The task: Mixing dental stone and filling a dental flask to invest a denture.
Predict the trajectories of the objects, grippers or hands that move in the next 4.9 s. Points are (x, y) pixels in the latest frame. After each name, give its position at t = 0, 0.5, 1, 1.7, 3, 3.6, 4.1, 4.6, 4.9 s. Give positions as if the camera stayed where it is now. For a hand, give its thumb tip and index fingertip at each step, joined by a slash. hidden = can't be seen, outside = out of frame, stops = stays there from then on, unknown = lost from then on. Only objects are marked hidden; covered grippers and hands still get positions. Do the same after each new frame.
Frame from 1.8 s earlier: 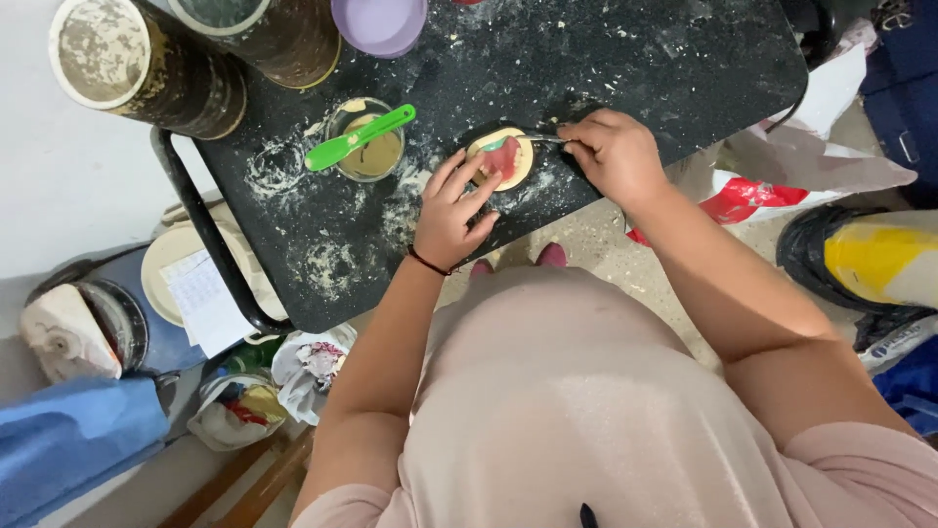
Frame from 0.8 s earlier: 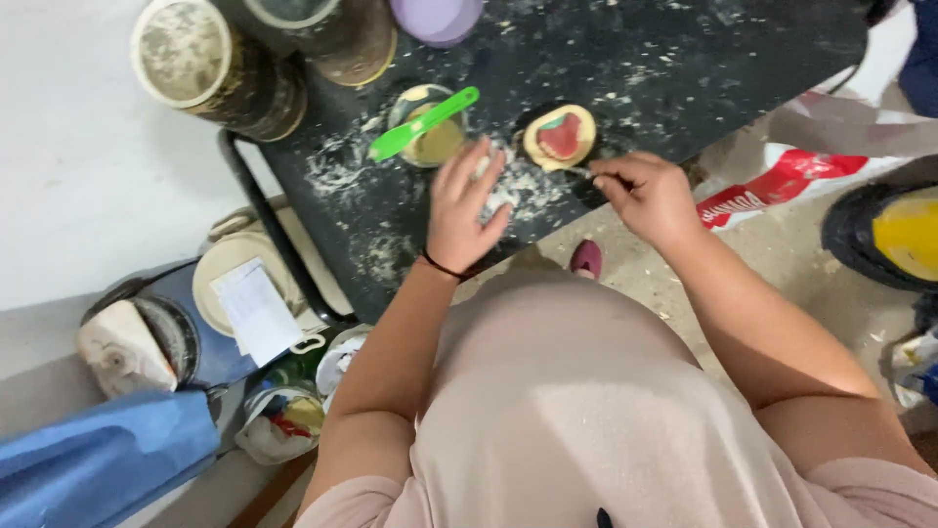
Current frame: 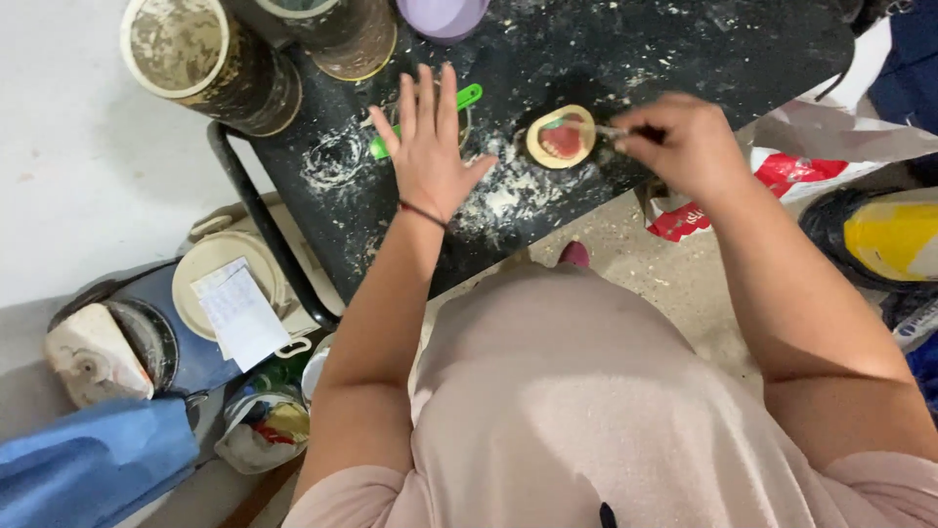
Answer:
dental flask with pink denture: (561, 138) (561, 138) (561, 138) (561, 138) (582, 134) (581, 144) stops
metal plaster knife: (616, 132) (604, 163) (613, 147) (623, 117) (638, 157) (612, 186) (622, 178) (625, 170) (629, 167)
left hand: (496, 154)/(444, 71) (539, 217)/(535, 185) (539, 215)/(537, 188) (539, 216)/(538, 190) (585, 173)/(563, 96) (561, 201)/(549, 126) (538, 226)/(527, 174) stops
right hand: (618, 143)/(616, 125) (619, 165)/(616, 160) (630, 147)/(625, 140) (641, 116)/(632, 106) (649, 162)/(648, 151) (628, 190)/(624, 176) (640, 183)/(633, 173) (638, 173)/(634, 164) (647, 170)/(645, 160)

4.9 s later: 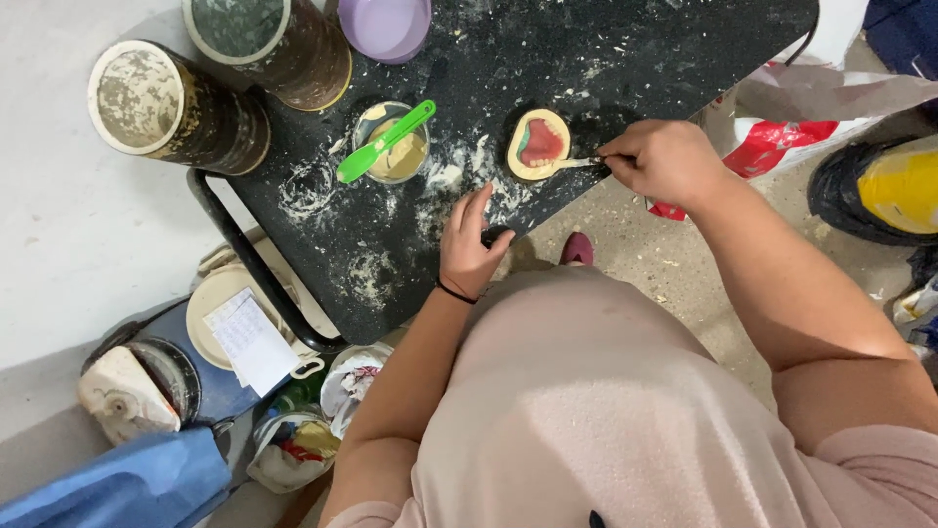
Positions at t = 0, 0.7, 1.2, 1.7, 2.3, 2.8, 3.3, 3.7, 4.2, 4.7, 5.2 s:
metal plaster knife: (591, 161) (608, 138) (605, 123) (601, 122) (604, 133) (608, 144) (601, 183) (459, 146) (406, 135) (420, 163) (588, 181)
left hand: (508, 229)/(486, 184) (508, 227)/(489, 184) (509, 227)/(489, 185) (507, 228)/(487, 184) (507, 224)/(484, 179) (545, 186)/(527, 107) (566, 200)/(533, 117) (440, 180)/(355, 94) (439, 178)/(371, 92) (429, 175)/(362, 103) (510, 234)/(493, 186)
right hand: (608, 163)/(605, 153) (634, 131)/(623, 127) (628, 119)/(619, 111) (615, 127)/(607, 116) (621, 140)/(616, 128) (622, 153)/(618, 139) (617, 191)/(613, 177) (481, 154)/(459, 138) (460, 124)/(449, 129) (461, 153)/(453, 159) (608, 191)/(598, 179)

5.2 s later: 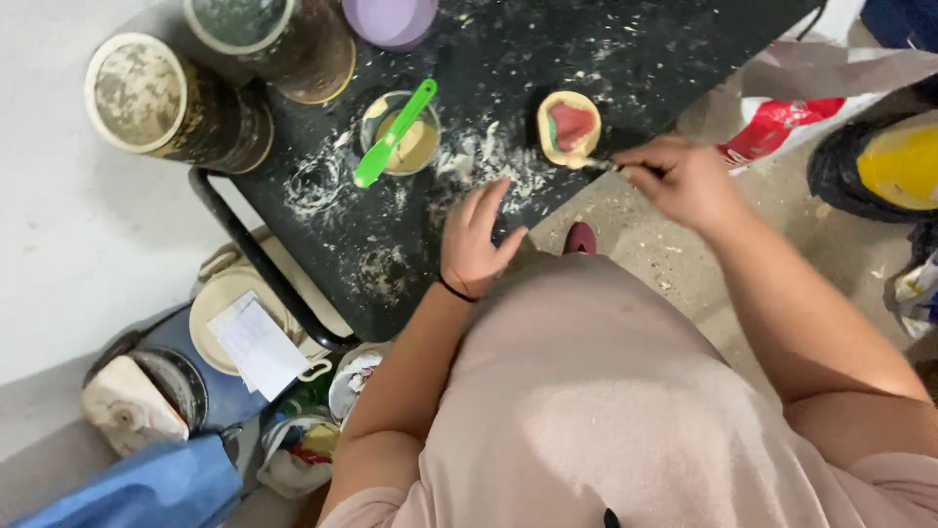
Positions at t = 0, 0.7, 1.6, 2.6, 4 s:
metal plaster knife: (608, 166) (616, 169) (626, 149) (442, 142) (618, 105)
left hand: (528, 223)/(510, 175) (529, 228)/(523, 190) (528, 229)/(521, 190) (447, 145)/(380, 70) (539, 157)/(584, 60)
right hand: (629, 175)/(619, 163) (629, 176)/(628, 165) (643, 153)/(640, 142) (500, 162)/(476, 146) (636, 114)/(628, 101)

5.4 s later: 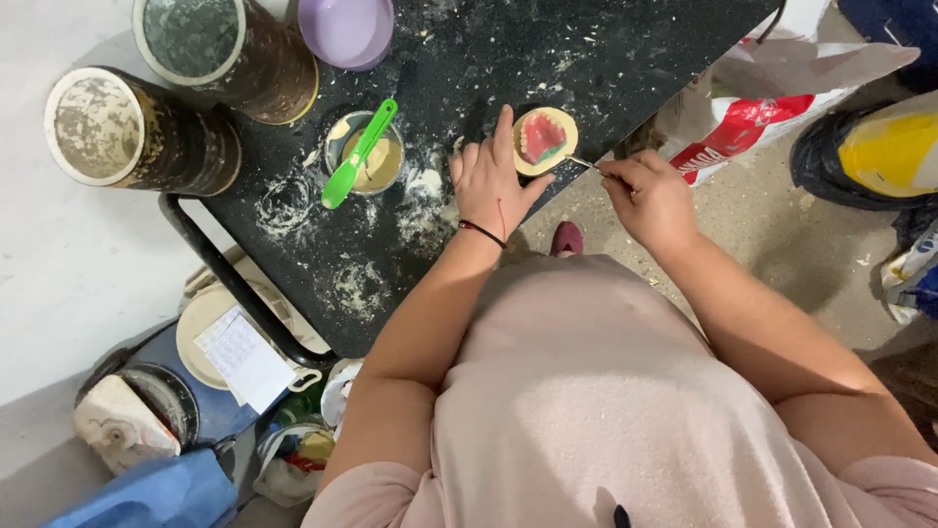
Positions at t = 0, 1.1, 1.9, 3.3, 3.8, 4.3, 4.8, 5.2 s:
metal plaster knife: (594, 167) (564, 173) (565, 167) (571, 167) (571, 167) (585, 156) (591, 149) (592, 135)
left hand: (549, 183)/(504, 108) (495, 249)/(468, 201) (493, 248)/(472, 206) (492, 250)/(475, 212) stops
right hand: (606, 180)/(603, 170) (578, 176)/(572, 167) (573, 165)/(570, 162) (582, 167)/(575, 165) (579, 169)/(572, 166) (594, 160)/(592, 154) (602, 154)/(598, 146) (607, 134)/(600, 128)

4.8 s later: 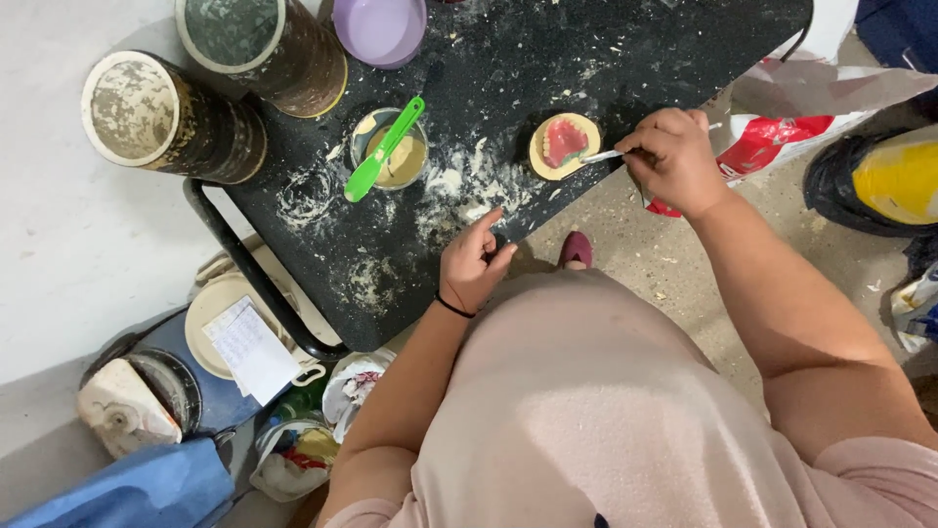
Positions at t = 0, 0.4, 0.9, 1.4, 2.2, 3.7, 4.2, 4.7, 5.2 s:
dental flask with pink denture: (564, 147) (564, 147) (564, 147) (552, 139) (539, 147) stops
metal plaster knife: (616, 153) (616, 140) (624, 115) (613, 127) (586, 174) (424, 161) (429, 141) (424, 167) (583, 188)
left hand: (512, 246)/(497, 210) (510, 245)/(498, 210) (518, 230)/(501, 194) (527, 213)/(487, 136) (498, 252)/(495, 204) (439, 176)/(362, 109) (436, 179)/(362, 112) (430, 179)/(353, 119) (513, 248)/(495, 205)
right hand: (626, 158)/(623, 150) (631, 139)/(625, 132) (631, 124)/(620, 104) (619, 137)/(606, 139) (596, 179)/(592, 171) (433, 166)/(429, 159) (475, 135)/(461, 136) (440, 154)/(451, 155) (593, 195)/(593, 184)

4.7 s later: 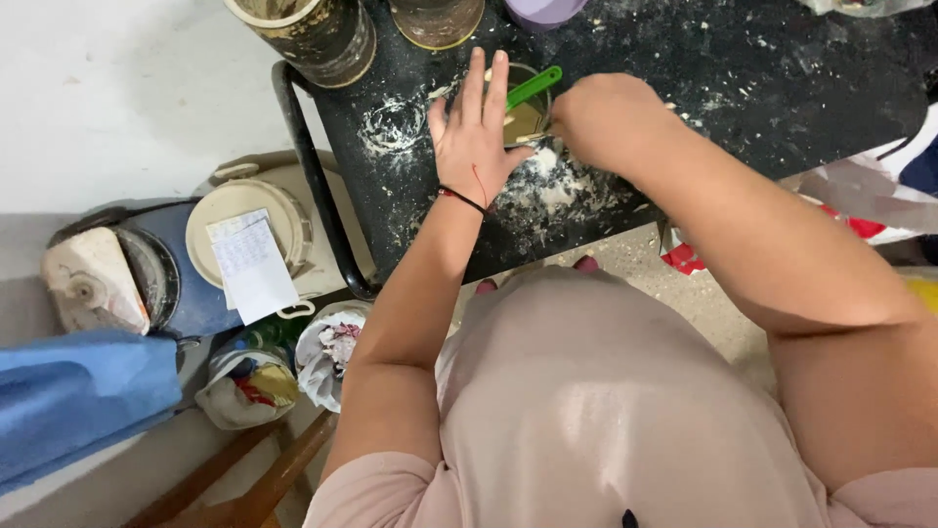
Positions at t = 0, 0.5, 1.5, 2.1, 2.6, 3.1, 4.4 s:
metal plaster knife: (545, 135) (679, 211) (682, 200) (683, 195) (680, 198) (684, 196) (702, 191)
left hand: (529, 151)/(499, 60) (594, 244)/(596, 196) (596, 238)/(601, 204) stops
right hand: (570, 127)/(576, 132) (686, 220)/(690, 210) (692, 207)/(694, 201) (695, 197)/(694, 192) (689, 202)/(691, 195) (695, 201)/(695, 195) (711, 194)/(711, 187)

